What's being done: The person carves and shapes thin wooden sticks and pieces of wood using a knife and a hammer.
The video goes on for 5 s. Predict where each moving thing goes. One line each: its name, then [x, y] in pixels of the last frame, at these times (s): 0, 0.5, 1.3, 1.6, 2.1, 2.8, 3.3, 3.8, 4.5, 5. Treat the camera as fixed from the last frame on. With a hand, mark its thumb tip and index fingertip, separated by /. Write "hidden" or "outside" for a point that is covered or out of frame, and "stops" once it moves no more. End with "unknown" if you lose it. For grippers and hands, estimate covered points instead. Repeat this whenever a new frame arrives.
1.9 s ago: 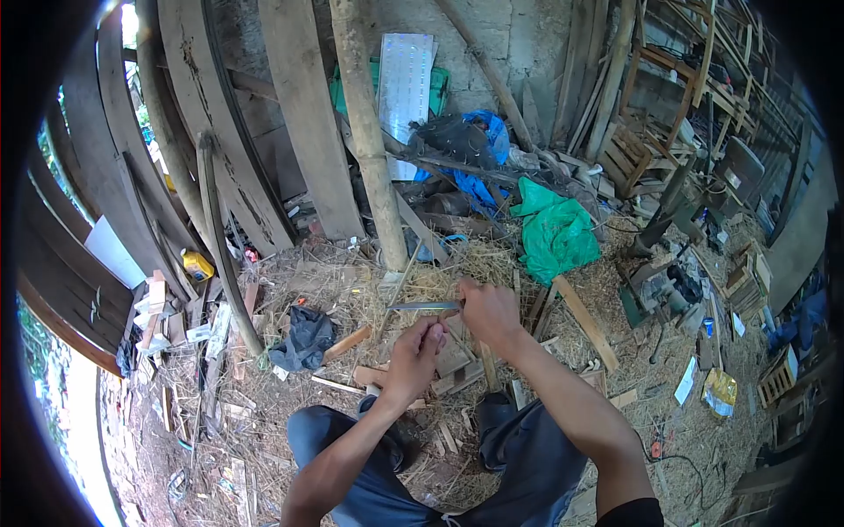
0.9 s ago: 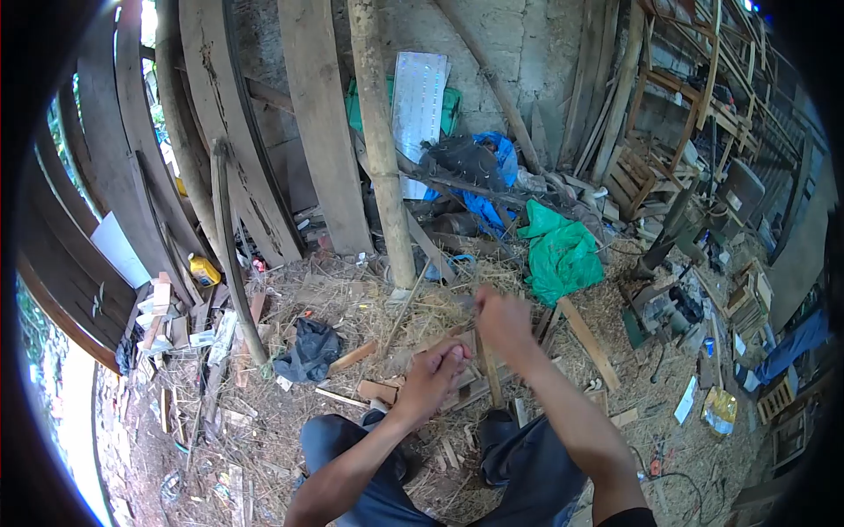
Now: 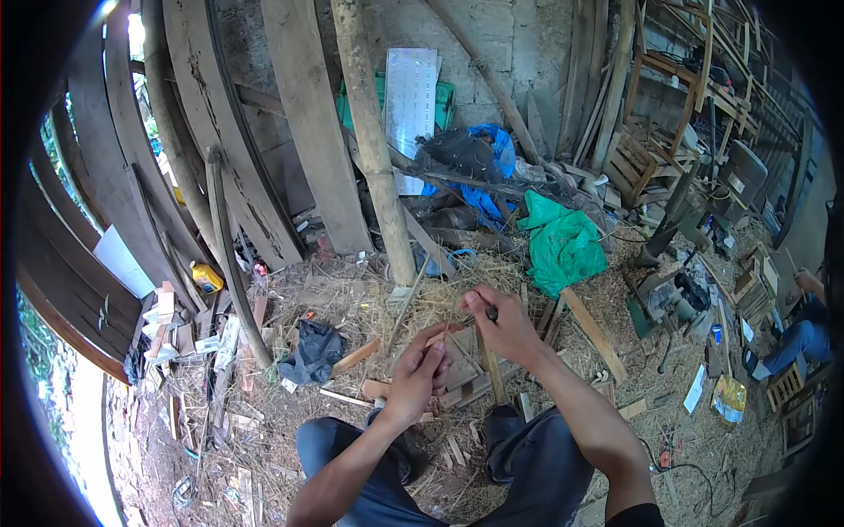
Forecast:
knife with steel blade and dark handle: [488, 308] [448, 325] [448, 318] [528, 267] [493, 290] [433, 327] [516, 276] [519, 277] stops
left hand: [441, 345]/[451, 332] [442, 343]/[450, 321] [443, 346]/[454, 328] [447, 353]/[457, 334] [461, 367]/[467, 367] [434, 343]/[441, 340] [428, 349]/[433, 340] [444, 360]/[450, 353] [439, 356]/[448, 347] [435, 355]/[443, 349]
right hand: [468, 301]/[466, 306] [476, 307]/[478, 295] [480, 304]/[481, 292] [545, 284]/[548, 280] [538, 281]/[540, 280] [466, 314]/[467, 303] [536, 291]/[538, 285] [524, 282]/[528, 278] [540, 288]/[542, 287] [539, 292]/[542, 289]

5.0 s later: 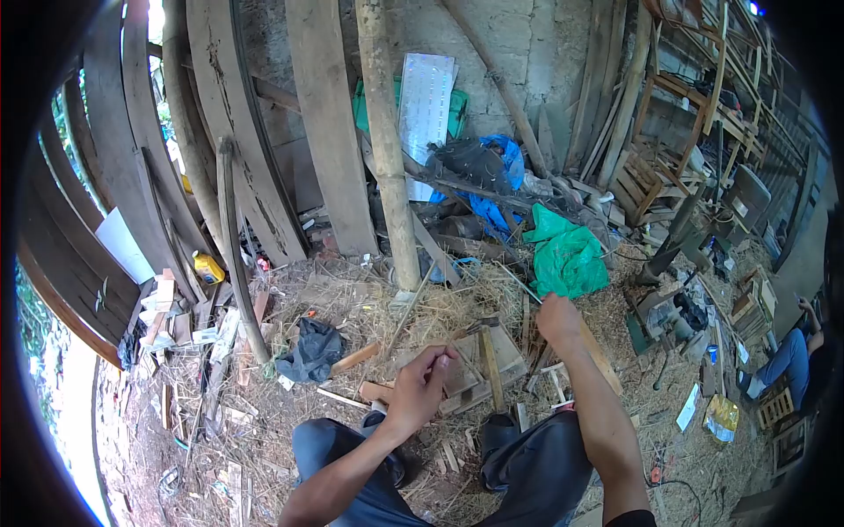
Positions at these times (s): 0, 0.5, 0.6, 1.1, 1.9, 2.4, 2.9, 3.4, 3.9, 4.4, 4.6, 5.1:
knife with steel blade and dark handle: [530, 291] [528, 285] [532, 282] [485, 309] [512, 292] [462, 338] [524, 290] [479, 323] [443, 346] [453, 336] [457, 332] [466, 323]
thin whittled wooden stick: [450, 352] [453, 350] [453, 349] [456, 347] [466, 334] [462, 348] [458, 344] [446, 338] [441, 353] [448, 346] [450, 344] [457, 337]
left hand: [445, 360]/[453, 355] [452, 363]/[465, 364] [441, 356]/[456, 357] [448, 356]/[454, 361] [452, 359]/[465, 361] [458, 357]/[467, 349] [446, 353]/[457, 352] [432, 342]/[444, 341] [449, 352]/[459, 352] stops
right hand: [544, 304]/[548, 301] [537, 293]/[542, 295] [546, 293]/[549, 295] [502, 303]/[507, 300] [480, 310]/[476, 311] [490, 310]/[496, 321] [523, 298]/[524, 305] [504, 308]/[509, 312] [470, 327]/[477, 334] [503, 294]/[506, 303] [547, 305]/[551, 311] [490, 314]/[491, 315]

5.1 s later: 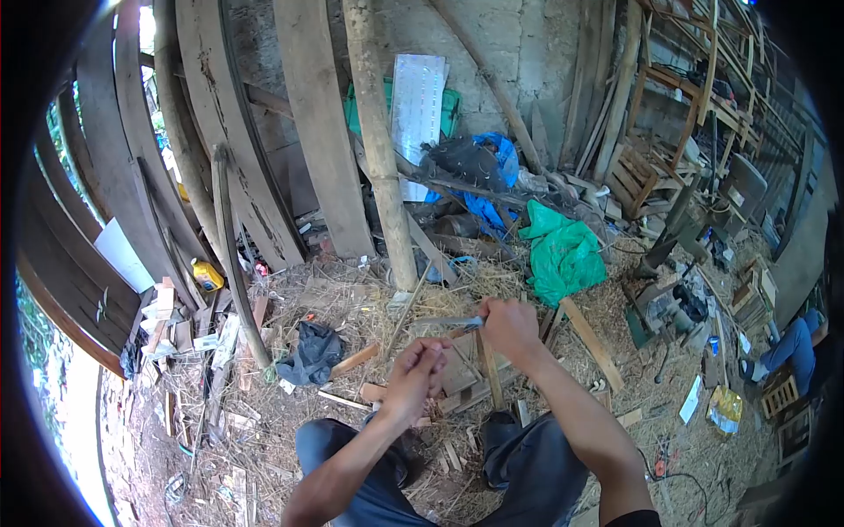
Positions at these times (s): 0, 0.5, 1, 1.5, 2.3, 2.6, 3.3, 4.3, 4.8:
knife with steel blade and dark handle: [460, 321] [461, 310] [500, 288] [507, 285] [473, 310] [504, 297] [462, 325] [519, 283] [507, 284]
left hand: [439, 348]/[450, 349] [438, 346]/[449, 348] [437, 348]/[448, 351] [438, 346]/[443, 345] [436, 345]/[449, 349] [437, 350]/[450, 356] [435, 344]/[447, 353] [451, 356]/[460, 367] [451, 358]/[460, 364]
right hand: [484, 312]/[485, 313] [480, 319]/[482, 316] [518, 302]/[525, 303] [521, 299]/[527, 297] [483, 313]/[484, 312] [510, 299]/[510, 297] [481, 313]/[487, 315] [535, 293]/[534, 294] [520, 299]/[526, 300]

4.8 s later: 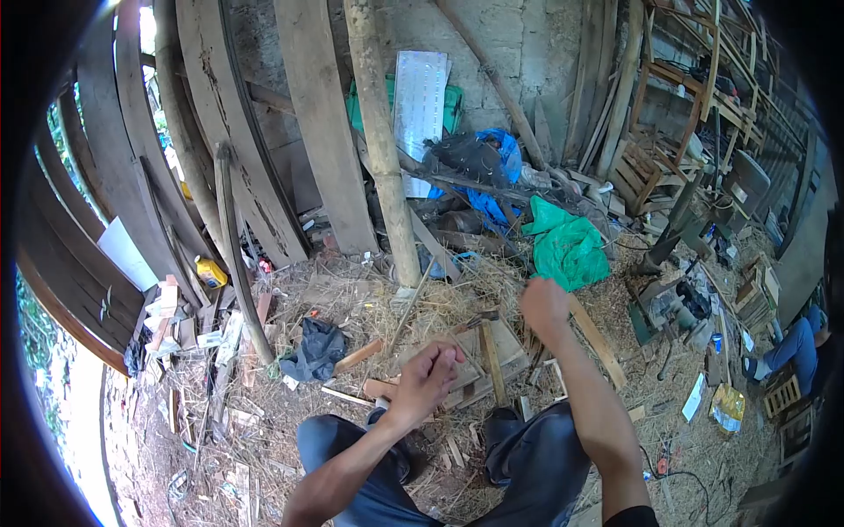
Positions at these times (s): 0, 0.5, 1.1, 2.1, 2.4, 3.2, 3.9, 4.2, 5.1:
knife with steel blade and dark handle: [509, 279] [493, 280] [484, 305] [534, 323] [593, 307] [535, 407] [555, 390] [578, 362] [601, 280]
narrow pale wooden slat: hidden hidden hidden [533, 409] [533, 409] [523, 410] [536, 391] [558, 376] [548, 322]
flat weathered wooden slat: hidden hidden hidden hidden hidden [538, 448] [532, 428] [561, 391] [560, 311]
left hand: [452, 352]/[462, 359] [450, 349]/[454, 349] [437, 327]/[441, 325] [466, 345]/[453, 348] [531, 326]/[522, 329] [526, 418]/[513, 415] [538, 403]/[536, 404] [564, 375]/[555, 370] [557, 296]/[554, 294]
right hand: [523, 294]/[528, 296] [473, 297]/[471, 304] [479, 308]/[487, 310] [526, 332]/[533, 328] [590, 331]/[590, 336] [532, 414]/[538, 415] [544, 402]/[544, 400] [567, 376]/[566, 372] [579, 299]/[575, 301]

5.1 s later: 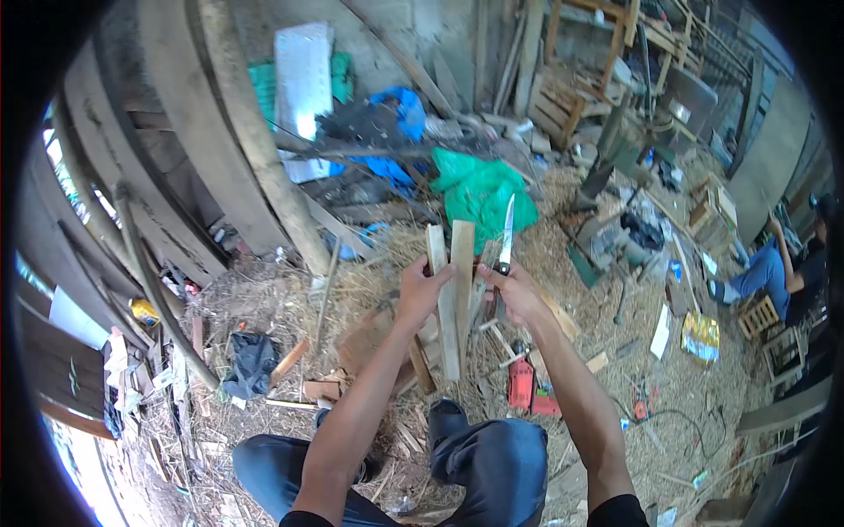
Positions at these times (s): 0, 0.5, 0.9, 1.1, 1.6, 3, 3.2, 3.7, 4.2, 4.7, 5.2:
knife with steel blade and dark handle: [508, 237] [340, 227] [318, 302] [312, 312] [311, 290] [305, 286] [303, 287] [308, 295] [343, 244] [318, 270] [294, 296]
narrow pale wooden slat: [442, 303] [282, 362] [279, 381] [283, 383] [285, 377] [260, 356] [273, 378] [287, 416] stops
flat weathered wooden slat: [462, 283] [334, 333] [308, 359] [308, 363] [317, 363] [309, 362] [308, 360] [319, 359] [278, 366] [304, 343] [314, 360]
left hand: [453, 267]/[450, 264] [277, 314]/[279, 301] [278, 338]/[273, 334] [282, 341]/[276, 338] [290, 335]/[289, 333] [285, 348]/[279, 338] [287, 340]/[280, 333] [285, 330]/[288, 332] [265, 325]/[258, 317] [299, 321]/[293, 307] [292, 316]/[296, 305]
right hand: [482, 266]/[480, 268] [322, 270]/[324, 280] [313, 337]/[320, 342] [306, 344]/[308, 346] [308, 326]/[313, 325] [297, 330]/[305, 328] [296, 327]/[304, 326] [310, 332]/[318, 318] [325, 284]/[327, 289] [384, 293]/[390, 299] [298, 344]/[305, 339]

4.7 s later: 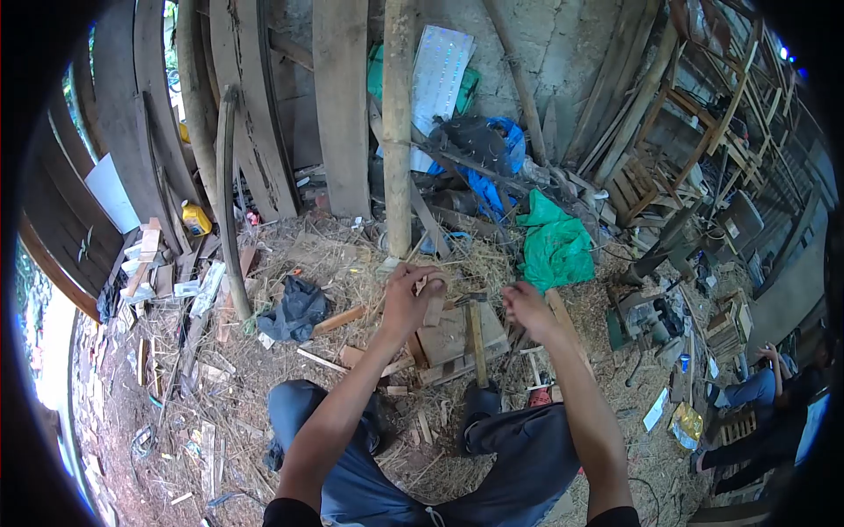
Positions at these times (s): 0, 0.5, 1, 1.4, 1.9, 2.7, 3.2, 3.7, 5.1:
knife with steel blade and dark handle: [472, 250] [444, 262] [430, 275] [444, 276] [443, 263] [434, 248] [457, 260] [457, 264] [440, 281]
hammer with wooden handle: [476, 339] [476, 339] [476, 339] [482, 318] [506, 238] [534, 231] [520, 237] [501, 249] [469, 251]
flat weathered wooden slat: [434, 303] [435, 320] [441, 309] [444, 307] [439, 304] [464, 288] [461, 291] [456, 292] [449, 297]
right hand: [503, 288]/[500, 295] [434, 302]/[435, 300] [472, 324]/[480, 313] [479, 336]/[494, 333] [454, 291]/[465, 281] [473, 276]/[490, 265] [461, 282]/[479, 270] [462, 295]/[465, 281] [449, 294]/[461, 281]

